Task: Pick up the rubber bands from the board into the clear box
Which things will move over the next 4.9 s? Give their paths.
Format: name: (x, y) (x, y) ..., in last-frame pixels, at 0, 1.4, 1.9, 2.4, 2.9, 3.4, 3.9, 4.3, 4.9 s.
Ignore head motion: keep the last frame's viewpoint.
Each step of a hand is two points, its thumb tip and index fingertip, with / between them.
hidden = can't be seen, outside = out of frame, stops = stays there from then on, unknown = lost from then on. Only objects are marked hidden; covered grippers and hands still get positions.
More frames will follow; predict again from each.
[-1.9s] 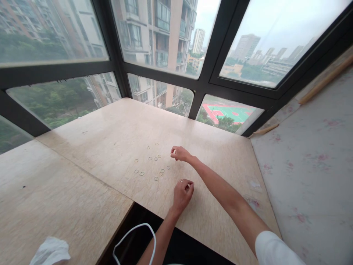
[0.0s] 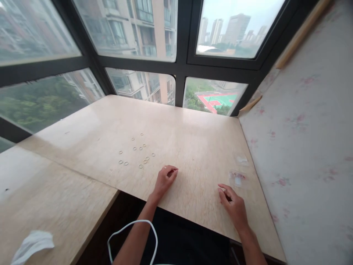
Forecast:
yellow-green rubber band: (121, 162) (119, 163) (162, 161) (234, 177) (241, 178) hidden hidden hidden hidden
yellow-green rubber band: (153, 155) (153, 155) (153, 155) (153, 155) (153, 155) (153, 155) (153, 155) (154, 157) (167, 157)
left hand: (176, 171)/(178, 171) (118, 163)/(117, 167) (161, 160)/(161, 162) (230, 175)/(231, 178) (226, 172)/(227, 174) (187, 177)/(189, 175) (184, 181)/(187, 178) (183, 180)/(187, 177) (183, 178)/(187, 176)
right hand: (219, 191)/(217, 187) (216, 191)/(216, 188) (217, 189)/(215, 187) (220, 190)/(216, 188) (221, 189)/(216, 187) (216, 188)/(214, 188) (159, 157)/(157, 152) (154, 157)/(158, 158) (168, 159)/(170, 158)

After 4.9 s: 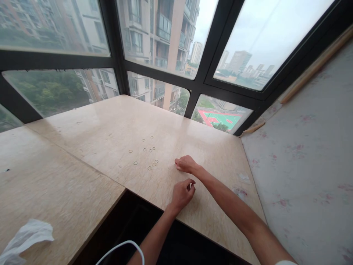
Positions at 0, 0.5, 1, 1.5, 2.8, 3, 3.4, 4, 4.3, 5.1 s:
yellow-green rubber band: (176, 163) (230, 182) (243, 192) (243, 193) hidden hidden hidden hidden hidden hidden
yellow-green rubber band: (135, 163) (135, 163) (135, 163) (135, 163) (136, 163) (136, 164) (140, 167) (197, 165) (233, 182) (246, 194)
left hand: (192, 185)/(195, 184) (192, 183)/(194, 182) (193, 183)/(194, 182) (193, 183)/(194, 183) (136, 165)/(137, 163) (137, 163)/(136, 165) (139, 166)/(138, 167) (198, 166)/(197, 164) (232, 181)/(231, 181) (220, 179)/(220, 180)
right hand: (177, 165)/(178, 165) (230, 182)/(229, 184) (246, 193)/(243, 195) (231, 201)/(226, 197) (219, 204)/(215, 200) (219, 205)/(214, 201) (219, 204)/(214, 201) (219, 204)/(213, 202) (219, 203)/(214, 202) (220, 200)/(215, 197)

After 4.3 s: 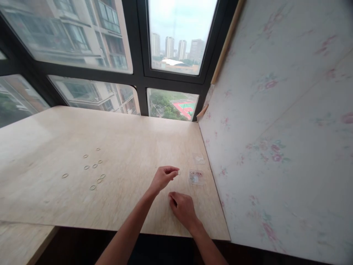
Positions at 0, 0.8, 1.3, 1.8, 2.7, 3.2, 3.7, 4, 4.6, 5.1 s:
yellow-green rubber band: (180, 172) (195, 178) hidden hidden hidden hidden hidden hidden hidden hidden
yellow-green rubber band: (103, 177) (103, 177) (103, 177) (103, 177) (116, 177) (142, 171) (191, 177) (194, 178) (193, 180) hidden
left hand: (178, 172)/(180, 171) (172, 172)/(173, 173) (139, 188)/(142, 188) (138, 191)/(139, 195) (137, 189)/(140, 189) (137, 188)/(140, 187) (138, 188)/(141, 188) (139, 189)/(141, 188) (119, 195)/(123, 193) (89, 192)/(91, 190)
right hand: (173, 197)/(169, 198) (173, 194)/(169, 192) (152, 186)/(151, 186) (105, 179)/(100, 174) (117, 179)/(118, 179) (140, 171)/(140, 172) (190, 177)/(190, 179) (196, 178)/(195, 179) (179, 203)/(178, 199) (178, 208)/(178, 203)

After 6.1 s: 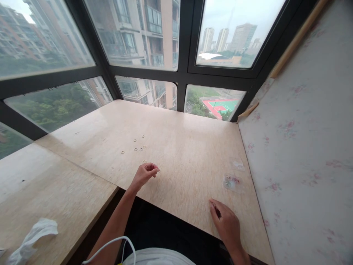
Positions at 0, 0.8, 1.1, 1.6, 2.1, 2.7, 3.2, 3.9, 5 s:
yellow-green rubber band: (159, 172) (231, 178) (232, 182) hidden hidden hidden hidden hidden hidden
yellow-green rubber band: (141, 149) (141, 149) (141, 149) (141, 149) (141, 149) (141, 150) (146, 152) (178, 159) (230, 180)
left hand: (159, 169)/(158, 171) (229, 179)/(230, 178) (215, 171)/(216, 170) (175, 169)/(177, 169) (172, 172)/(173, 174) (171, 173)/(170, 176) (172, 170)/(173, 172) (172, 168)/(174, 169) (173, 168)/(174, 168)
right hand: (212, 205)/(210, 201) (216, 202)/(210, 198) (217, 201)/(211, 197) (198, 187)/(195, 186) (146, 152)/(144, 149) (141, 152)/(143, 152) (146, 154)/(147, 154) (177, 159)/(178, 159) (232, 179)/(230, 179)

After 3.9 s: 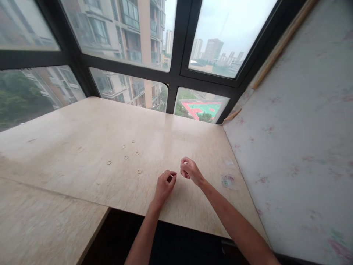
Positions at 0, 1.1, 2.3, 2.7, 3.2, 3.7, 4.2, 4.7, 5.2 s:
yellow-green rubber band: (181, 165) (229, 180) (228, 183) hidden hidden hidden hidden hidden hidden
yellow-green rubber band: (126, 158) (126, 158) (125, 158) (128, 159) (137, 158) (172, 161) (224, 172) (229, 177) (231, 181)
left hand: (175, 175)/(177, 176) (176, 175)/(177, 175) (125, 160)/(125, 158) (127, 160)/(127, 162) (136, 160)/(134, 161) (172, 162)/(171, 160) (225, 173)/(222, 173) (227, 175)/(228, 175) (189, 172)/(191, 172)
right hand: (181, 165)/(182, 165) (232, 179)/(229, 179) (207, 191)/(203, 187) (207, 190)/(203, 186) (206, 191)/(203, 187) (207, 191)/(203, 187) (208, 192)/(203, 187) (208, 192)/(204, 193) (207, 190)/(202, 189)

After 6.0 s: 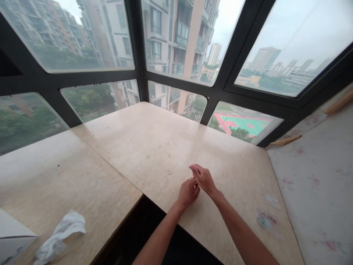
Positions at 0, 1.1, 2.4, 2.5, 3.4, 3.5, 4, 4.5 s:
yellow-green rubber band: (169, 172) (184, 168) (268, 221) hidden hidden hidden hidden hidden
yellow-green rubber band: (148, 157) (148, 157) (148, 157) (148, 157) (149, 157) (148, 157) (161, 161) (203, 176)
left hand: (197, 186)/(199, 189) (196, 184)/(198, 186) (198, 183)/(200, 183) (197, 184)/(200, 184) (148, 158)/(150, 158) (147, 158)/(148, 159) (163, 159)/(160, 159) (204, 177)/(201, 172)
right hand: (193, 167)/(189, 170) (185, 170)/(184, 170) (278, 248)/(272, 242) (272, 250)/(268, 245) (262, 247)/(259, 239) stops

